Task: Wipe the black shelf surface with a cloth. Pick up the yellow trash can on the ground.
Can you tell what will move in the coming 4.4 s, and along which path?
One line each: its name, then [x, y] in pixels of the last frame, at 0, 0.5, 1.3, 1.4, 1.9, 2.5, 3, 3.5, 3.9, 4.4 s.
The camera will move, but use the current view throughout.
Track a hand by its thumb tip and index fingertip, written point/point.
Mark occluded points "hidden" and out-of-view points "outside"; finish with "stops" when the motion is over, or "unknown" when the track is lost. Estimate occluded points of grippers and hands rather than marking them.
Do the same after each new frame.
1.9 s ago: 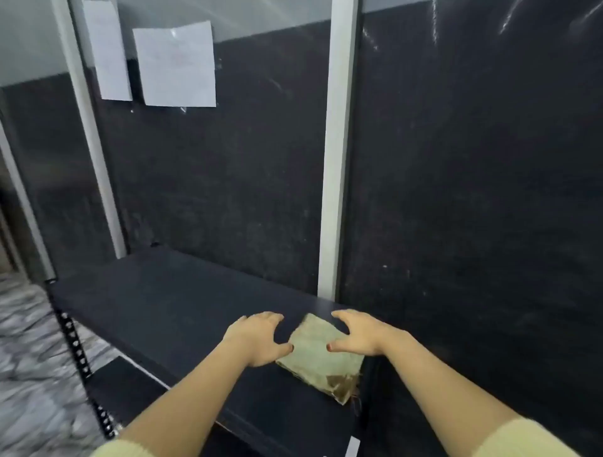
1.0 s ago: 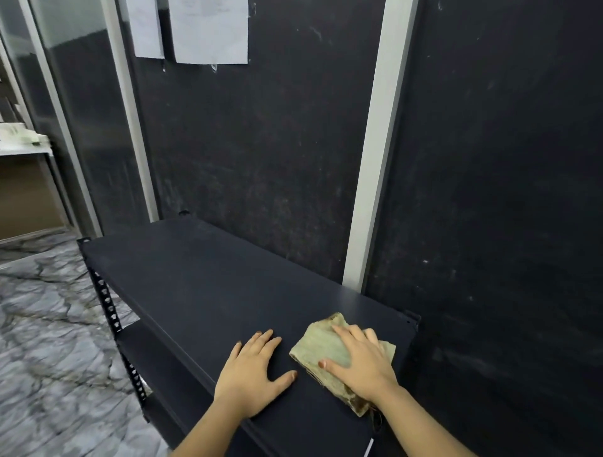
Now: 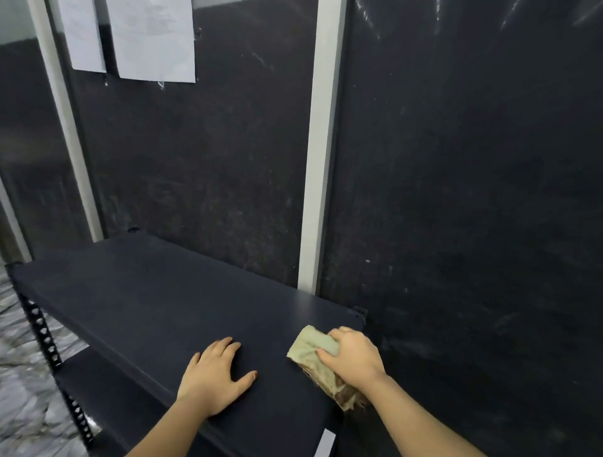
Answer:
stained pale green cloth: [322, 364] [428, 348] outside outside outside outside outside outside outside outside
left hand: [256, 368]/[241, 337] [352, 332]/[336, 299] [578, 379]/[540, 325] [601, 388]/[559, 329] outside outside/[583, 401] outside outside outside outside
right hand: [316, 346]/[322, 339] [424, 329]/[429, 329] outside outside outside outside outside outside outside outside

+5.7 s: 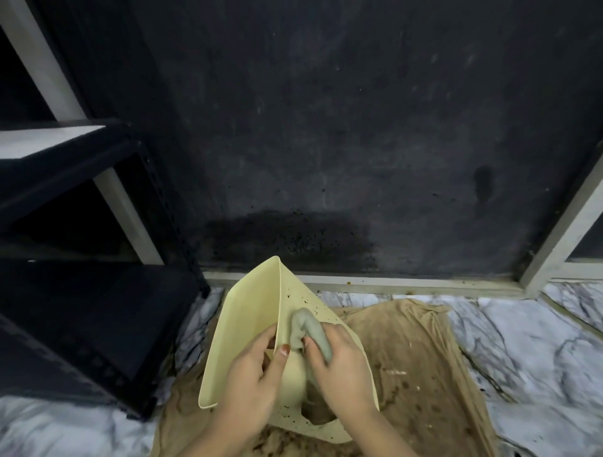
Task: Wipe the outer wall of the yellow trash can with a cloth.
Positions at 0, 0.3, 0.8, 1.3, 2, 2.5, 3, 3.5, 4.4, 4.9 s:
stained pale green cloth: [309, 341] [353, 375] [301, 346] [372, 403] [300, 353] [356, 367] [303, 363] [364, 363] [333, 326] [330, 394]
yellow plastic trash can: [283, 353] [282, 359] [277, 363] [279, 366] [286, 354] [290, 372] [292, 370] [289, 372] [286, 377] [284, 373]
left hand: [286, 344]/[291, 322] [264, 349]/[273, 331] [267, 359]/[280, 347] [268, 358]/[279, 333] [275, 325]/[282, 335] [279, 357]/[289, 360] [281, 361]/[290, 353] [265, 351]/[282, 337] [286, 343]/[298, 350] [280, 341]/[291, 356]
right hand: [306, 335]/[309, 328] [351, 375]/[355, 372] [299, 341]/[300, 335] [372, 404]/[366, 418] [296, 356]/[291, 342] [359, 366]/[359, 361] [299, 367]/[298, 352] [366, 361]/[367, 362] [334, 319]/[333, 317] [330, 396]/[328, 380]

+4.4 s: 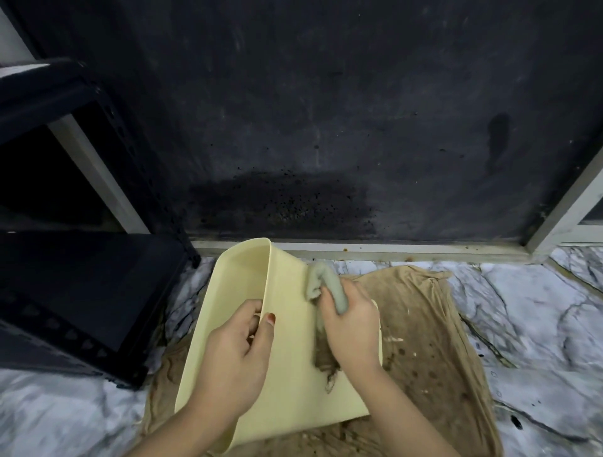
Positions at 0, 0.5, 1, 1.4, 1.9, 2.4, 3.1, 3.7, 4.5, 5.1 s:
stained pale green cloth: [324, 294] [320, 366] [339, 291] [385, 349] [308, 358] [344, 306] [293, 296] [401, 335] [305, 325] [388, 340]
yellow plastic trash can: [283, 344] [281, 343] [278, 348] [288, 349] [277, 364] [276, 370] [282, 367] [288, 370] [284, 332] [283, 337]
left hand: [269, 313]/[282, 321] [263, 312]/[275, 328] [253, 326]/[275, 323] [252, 324]/[271, 313] [258, 291]/[257, 307] [255, 304]/[257, 310] [262, 306]/[260, 310] [267, 307]/[253, 332] [261, 310]/[261, 320] [248, 317]/[248, 328]
right hand: [326, 287]/[325, 285] [319, 368]/[318, 351] [344, 284]/[343, 291] [384, 349]/[386, 347] [306, 359]/[308, 335] [349, 299]/[344, 307] [293, 293]/[291, 284] [401, 327]/[406, 342] [306, 330]/[302, 319] [389, 337]/[392, 355]

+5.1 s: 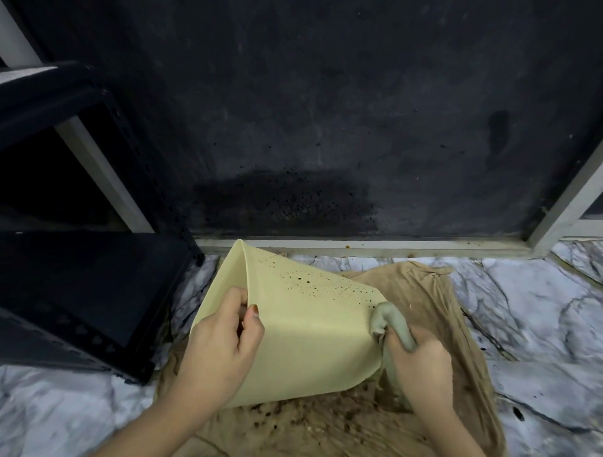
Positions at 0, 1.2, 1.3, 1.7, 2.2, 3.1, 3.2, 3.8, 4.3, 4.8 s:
stained pale green cloth: [390, 332] [390, 335] [385, 341] [299, 310] [398, 343] [360, 304] [379, 315] [351, 366] [349, 307] [366, 353]
yellow plastic trash can: [287, 328] [296, 328] [295, 327] [304, 326] [290, 330] [290, 331] [290, 330] [309, 340] [309, 351] [307, 352]
left hand: [253, 309]/[253, 319] [259, 281]/[273, 288] [253, 282]/[260, 294] [265, 298]/[281, 297] [258, 304]/[278, 300] [255, 311]/[271, 299] [262, 303]/[276, 296] [246, 285]/[266, 289] [263, 324]/[275, 315] [273, 322]/[280, 317]
right hand: [391, 329]/[394, 347] [393, 337]/[391, 345] [385, 350]/[382, 344] [299, 310]/[295, 305] [397, 343]/[399, 355] [360, 298]/[361, 302] [380, 314]/[383, 321] [346, 367]/[350, 353] [351, 303]/[348, 297] [367, 354]/[368, 337]

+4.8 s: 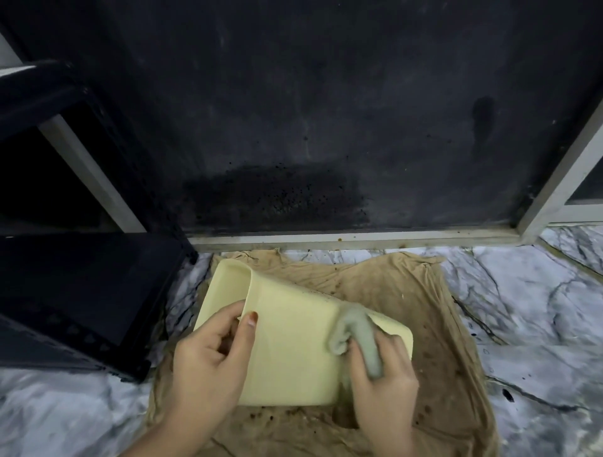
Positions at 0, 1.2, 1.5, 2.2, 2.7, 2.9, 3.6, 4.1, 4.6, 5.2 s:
stained pale green cloth: [353, 339] [306, 342] [315, 318] [288, 321] [341, 352] [327, 357] [356, 351] [292, 355] [354, 344] [289, 336]
yellow plastic trash can: [292, 339] [273, 334] [272, 341] [273, 338] [267, 348] [269, 336] [275, 340] [278, 335] [279, 340] [267, 326]
left hand: [259, 311]/[265, 306] [247, 299]/[254, 310] [256, 309]/[256, 316] [266, 337]/[274, 331] [243, 329]/[241, 354] [243, 325]/[249, 332] [252, 341]/[262, 349] [266, 342]/[271, 341] [255, 309]/[250, 328] [252, 302]/[266, 307]
right hand: [353, 340]/[356, 324] [304, 346]/[303, 337] [316, 312]/[317, 322] [284, 326]/[281, 327] [343, 347]/[343, 354] [324, 359]/[323, 355] [359, 349]/[361, 354] [291, 357]/[287, 341] [355, 340]/[355, 340] [289, 337]/[284, 322]

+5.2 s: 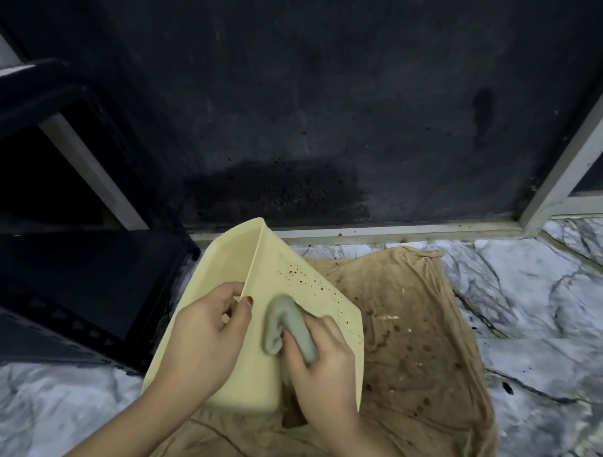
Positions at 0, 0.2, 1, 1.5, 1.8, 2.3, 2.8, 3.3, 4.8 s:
stained pale green cloth: [286, 330] [285, 301] [277, 342] [325, 324] [322, 345] [322, 294] [329, 349] [316, 281] [343, 310]
yellow plastic trash can: [264, 320] [266, 337] [257, 337] [256, 340] [256, 341] [259, 348] [259, 349] [270, 351] [248, 325]
left hand: [249, 298]/[262, 302] [243, 318]/[257, 314] [234, 317]/[245, 318] [228, 291]/[227, 296] [232, 276]/[223, 296] [244, 298]/[244, 316] [235, 303]/[241, 322] [251, 314]/[245, 324] [240, 298]/[249, 292]
right hand: [286, 331]/[281, 316] [288, 296]/[283, 293] [275, 345]/[274, 335] [327, 319]/[326, 322] [322, 349]/[323, 343] [322, 291]/[322, 287] [327, 352]/[330, 341] [317, 279]/[313, 277] [341, 309]/[339, 315]

